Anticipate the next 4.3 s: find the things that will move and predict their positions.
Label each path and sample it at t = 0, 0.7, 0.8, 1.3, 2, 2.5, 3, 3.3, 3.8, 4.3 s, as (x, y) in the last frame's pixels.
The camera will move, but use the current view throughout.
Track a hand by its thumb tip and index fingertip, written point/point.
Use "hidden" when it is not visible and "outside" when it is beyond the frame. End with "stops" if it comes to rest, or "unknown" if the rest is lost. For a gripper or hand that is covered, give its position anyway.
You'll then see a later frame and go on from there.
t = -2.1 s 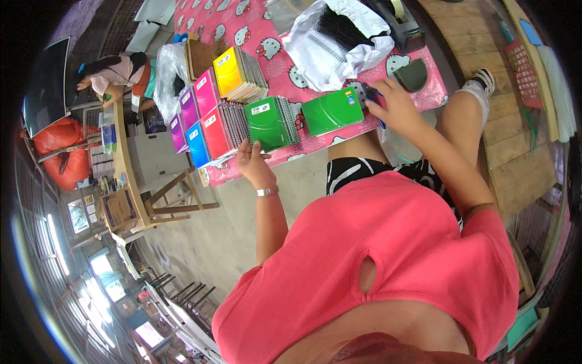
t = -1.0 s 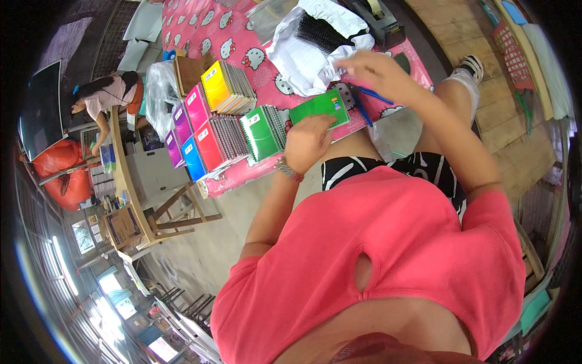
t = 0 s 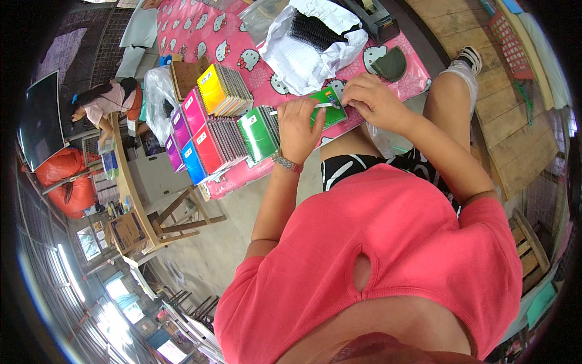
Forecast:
blue-handled pliers: (359, 106) (359, 106) (359, 106) (359, 106) (359, 106) (359, 106) (359, 106) (359, 106) (323, 132) (305, 145)
dark green rubber pad: (389, 64) (389, 64) (389, 64) (345, 99) (339, 97) (326, 94) (362, 70) (386, 60) stops
green notebook: (316, 107) (323, 109) (323, 111) (320, 114) (317, 113) (316, 114) (317, 110) (314, 104) (313, 94) (280, 107)
black spiral coil: (350, 103) (360, 117) (367, 113) (374, 124) (339, 111) (318, 109) (317, 106) (308, 98) (306, 90) (282, 100)
left hand: (322, 111)/(317, 103) (331, 115)/(327, 104) (330, 116)/(326, 105) (331, 119)/(320, 108) (328, 118)/(313, 104) (313, 117)/(298, 105) (311, 114)/(297, 105) (294, 114)/(288, 109) (298, 115)/(292, 109) (266, 131)/(262, 124)
right hand: (354, 103)/(347, 101) (340, 101)/(338, 91) (358, 78)/(362, 68) (354, 108)/(339, 102) (350, 106)/(332, 98) (340, 104)/(323, 96) (360, 89)/(351, 75) (370, 95)/(369, 73) (345, 141)/(333, 103) (319, 155)/(300, 133)

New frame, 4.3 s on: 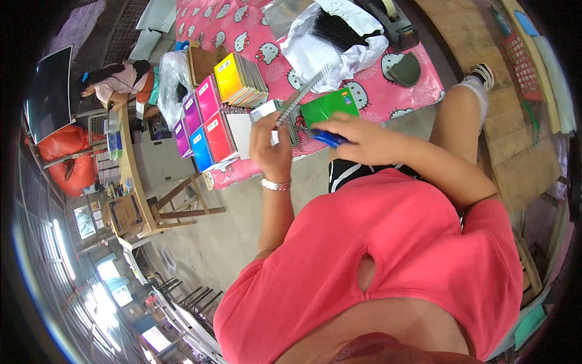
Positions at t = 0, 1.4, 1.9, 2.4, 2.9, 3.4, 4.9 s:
blue-handled pliers: (326, 137) (372, 93) (378, 105) stops
green notebook: (299, 100) (268, 127) stops
black spiral coil: (303, 93) (282, 122) (283, 121) (287, 117) stops
black spiral coil: hidden hidden hidden hidden hidden (308, 30) (367, 106)
left hand: (281, 122)/(278, 115) (272, 133)/(258, 122) (269, 130)/(257, 120) (342, 128)/(343, 118) (334, 115)/(332, 105) (338, 116)/(334, 107) (342, 114)/(340, 106)
right hand: (333, 151)/(316, 128) (369, 98)/(370, 81) (327, 47)/(326, 43) (324, 45)/(325, 43) (323, 44)/(324, 41) (321, 35)/(317, 31) (369, 108)/(360, 100)

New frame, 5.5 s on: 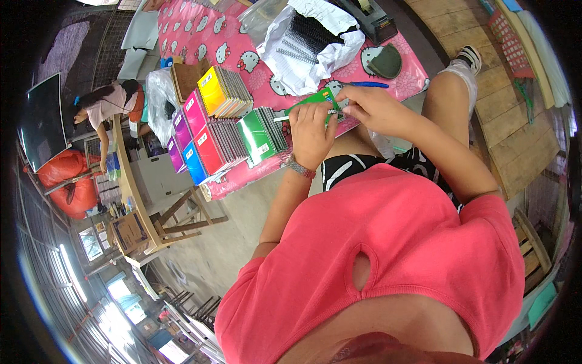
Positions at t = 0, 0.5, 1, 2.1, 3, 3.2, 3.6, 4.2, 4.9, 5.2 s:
blue-handled pliers: (364, 86) (364, 86) (364, 86) (364, 86) (351, 88) (332, 105) (306, 138) (350, 89) (356, 91) (360, 92)
dark green rubber pad: (386, 61) (382, 64) (340, 104) (327, 96) (388, 57) stops
green notebook: (318, 112) (317, 111) (316, 118) (315, 116) (312, 102) (304, 102) (308, 100) (247, 131) (254, 137) (254, 137)
black spiral coil: (350, 114) (362, 114) (362, 120) (317, 111) (304, 98) (295, 99) (302, 96) (264, 126) (265, 132) (265, 132)
left hand: (334, 118)/(329, 105) (334, 124)/(329, 113) (332, 124)/(322, 112) (313, 117)/(299, 108) (290, 118)/(287, 114) (285, 121)/(281, 118) (292, 126)/(288, 120) (242, 153)/(235, 149) (250, 161)/(241, 160) (327, 127)/(325, 117)
right hand: (345, 113)/(337, 97) (377, 70)/(377, 54) (352, 115)/(338, 110) (338, 105)/(324, 100) (354, 106)/(357, 77) (333, 118)/(336, 85) (321, 149)/(307, 124) (358, 99)/(354, 80) (297, 57)/(296, 56) (295, 33)/(281, 28)

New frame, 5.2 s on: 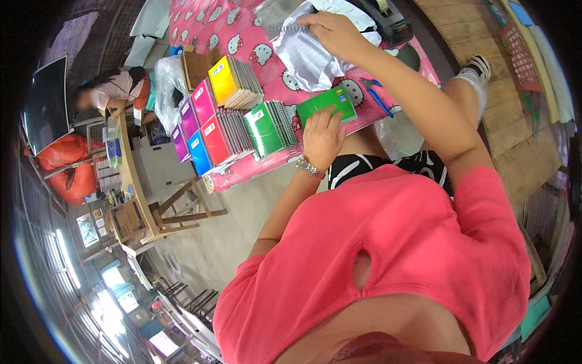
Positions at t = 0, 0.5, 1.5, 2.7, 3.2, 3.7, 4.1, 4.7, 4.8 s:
dark green rubber pad: (408, 57) (408, 57) (408, 57) (408, 57) (408, 57) (401, 64) (365, 97) (356, 91) (354, 95)
black spiral coil: (293, 28) (371, 87) (359, 99) (364, 105) (363, 113) (377, 107) (384, 127) (350, 111) (340, 110)
left hand: (338, 125)/(337, 115) (338, 128)/(342, 118) (342, 105)/(338, 98) (343, 111)/(340, 102) (347, 116)/(345, 104) (340, 111)/(332, 101) (344, 119)/(333, 107) (326, 115)/(317, 104) (326, 114)/(318, 104)
right hand: (314, 28)/(300, 23) (375, 93)/(368, 86) (367, 101)/(357, 93) (367, 111)/(355, 101) (360, 113)/(353, 100) (399, 74)/(399, 61) (372, 107)/(358, 102) (361, 107)/(349, 101) (361, 103)/(345, 99)

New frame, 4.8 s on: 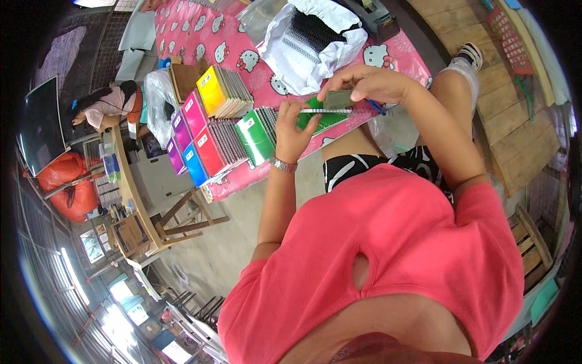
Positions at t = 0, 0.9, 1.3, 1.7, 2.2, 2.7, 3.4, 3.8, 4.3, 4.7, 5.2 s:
blue-handled pliers: (376, 106) (376, 106) (365, 90) (320, 133) (330, 139) (368, 105) stops
dark green rubber pad: (338, 98) (391, 66) (398, 63) stops
green notebook: (318, 115) (318, 104) (312, 109) (314, 103) (305, 106) (258, 135) stops
black spiral coil: (330, 111) (312, 97) (313, 103) (311, 100) (305, 101) (267, 130) stops
black spiral coil: hidden hidden hidden hidden hidden hidden (296, 23) (350, 80) (358, 89) (358, 91) (358, 97)
left hand: (316, 115)/(308, 106) (302, 114)/(298, 108) (299, 119)/(295, 112) (300, 121)/(295, 114) (290, 127)/(286, 121) (245, 119)/(241, 108) (275, 121)/(264, 110) (330, 130)/(332, 119) (329, 127)/(330, 117) stops
right hand: (350, 102)/(334, 99) (390, 76)/(391, 59) (368, 101)/(365, 79) (331, 141)/(318, 121) (328, 139)/(319, 125) (309, 66)/(305, 56) (312, 27)/(300, 21) (355, 81)/(342, 74) (354, 95)/(347, 84) (355, 98)/(351, 89) (357, 103)/(353, 96)

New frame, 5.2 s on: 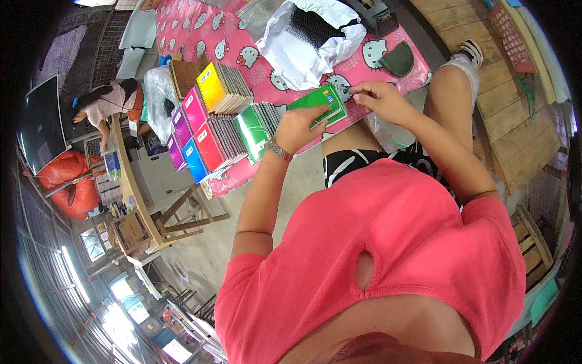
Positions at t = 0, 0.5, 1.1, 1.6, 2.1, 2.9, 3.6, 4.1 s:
dark green rubber pad: (397, 59) (397, 59) (397, 59) (397, 59) (397, 59) (368, 67) (337, 86) (328, 95)
black spiral coil: (356, 93) (354, 95) (351, 99) (346, 104) (344, 106) (363, 108) (361, 116) (324, 110)
left hand: (326, 123)/(329, 109) (316, 112)/(318, 101) (324, 110)/(321, 100) (332, 111)/(328, 99) (316, 104)/(316, 94) (329, 117)/(315, 108) (328, 118)/(313, 105) (318, 115)/(306, 103)
right hand: (355, 99)/(351, 92) (354, 100)/(346, 88) (360, 100)/(349, 94) (351, 104)/(340, 90) (345, 132)/(337, 126) (371, 72)/(373, 64) (338, 101)/(335, 97) (332, 99)/(326, 95)

